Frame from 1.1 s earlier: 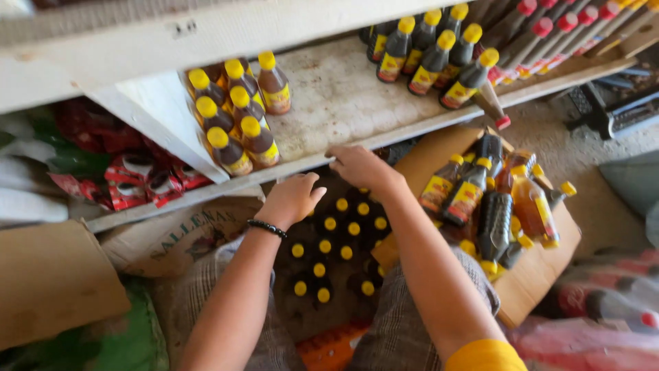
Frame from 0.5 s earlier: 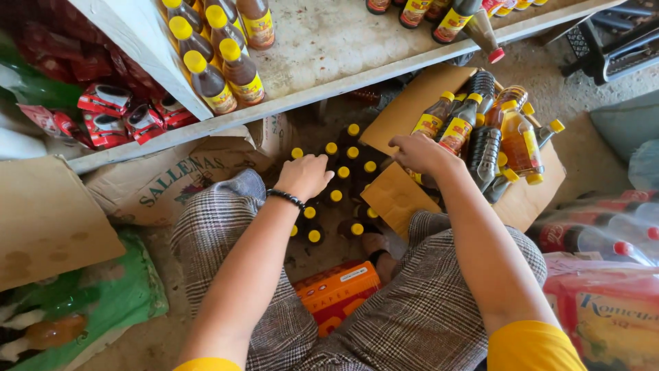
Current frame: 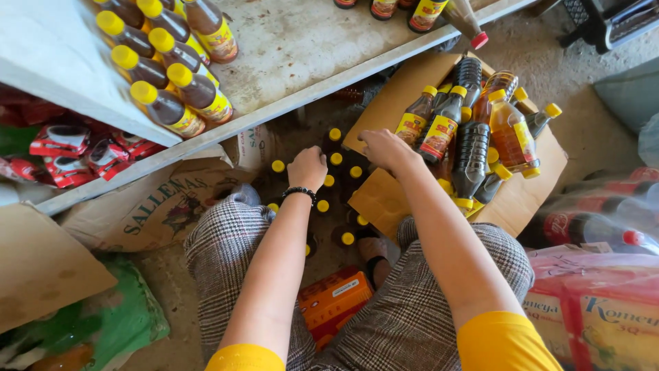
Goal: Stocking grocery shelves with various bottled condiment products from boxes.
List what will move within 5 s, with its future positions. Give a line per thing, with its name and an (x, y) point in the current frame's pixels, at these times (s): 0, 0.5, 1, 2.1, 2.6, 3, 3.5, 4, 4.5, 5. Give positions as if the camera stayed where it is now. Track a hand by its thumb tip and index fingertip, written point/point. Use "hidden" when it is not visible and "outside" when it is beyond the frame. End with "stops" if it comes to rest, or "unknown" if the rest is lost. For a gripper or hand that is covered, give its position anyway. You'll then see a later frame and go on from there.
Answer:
brown sauce bottle with yellow cap and label: (333, 144) (333, 144) (333, 151) (335, 149) (343, 131) (315, 109) (245, 93) (242, 98) (244, 93) (242, 86)
left hand: (323, 156)/(319, 159) (329, 154)/(323, 144) (330, 157)/(323, 141) (332, 152)/(332, 141) (326, 120)/(333, 110) (303, 97)/(305, 80) (235, 107)/(227, 88) (246, 119)/(236, 95) (250, 118)/(246, 107) (246, 111)/(245, 102)
right hand: (362, 150)/(360, 138) (351, 153)/(349, 149) (341, 153)/(336, 131) (343, 145)/(339, 129) (335, 118)/(342, 103) (309, 94)/(320, 75) (234, 88)/(242, 65) (222, 88)/(230, 69) (266, 118)/(266, 99) (252, 122)/(246, 107)

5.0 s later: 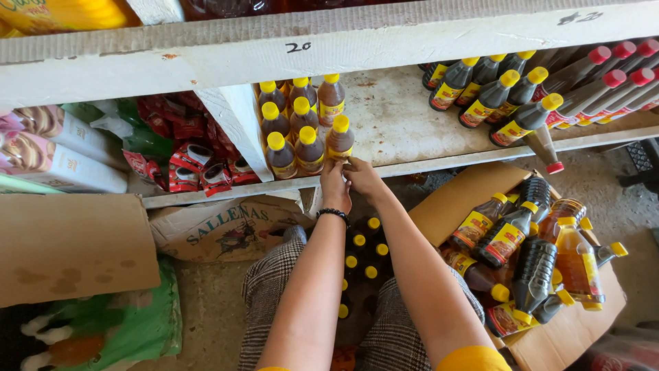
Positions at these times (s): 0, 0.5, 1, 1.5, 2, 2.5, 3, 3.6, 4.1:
brown sauce bottle with yellow cap and label: (340, 140) (336, 136) (333, 132) (330, 128) (330, 127) stops
left hand: (339, 161)/(339, 154) (337, 160)/(332, 148) (337, 153)/(333, 143) (336, 152)/(330, 142) (335, 150)/(327, 140) (336, 150)/(330, 140) (365, 188)/(358, 166) (375, 236)/(372, 212) (377, 255)/(372, 240)
right hand: (342, 172)/(339, 158) (341, 173)/(338, 155) (339, 165)/(335, 150) (339, 166)/(337, 146) (338, 165)/(335, 145) (337, 165)/(335, 143) (384, 203)/(380, 186) (485, 276)/(479, 254) (519, 274)/(515, 250)

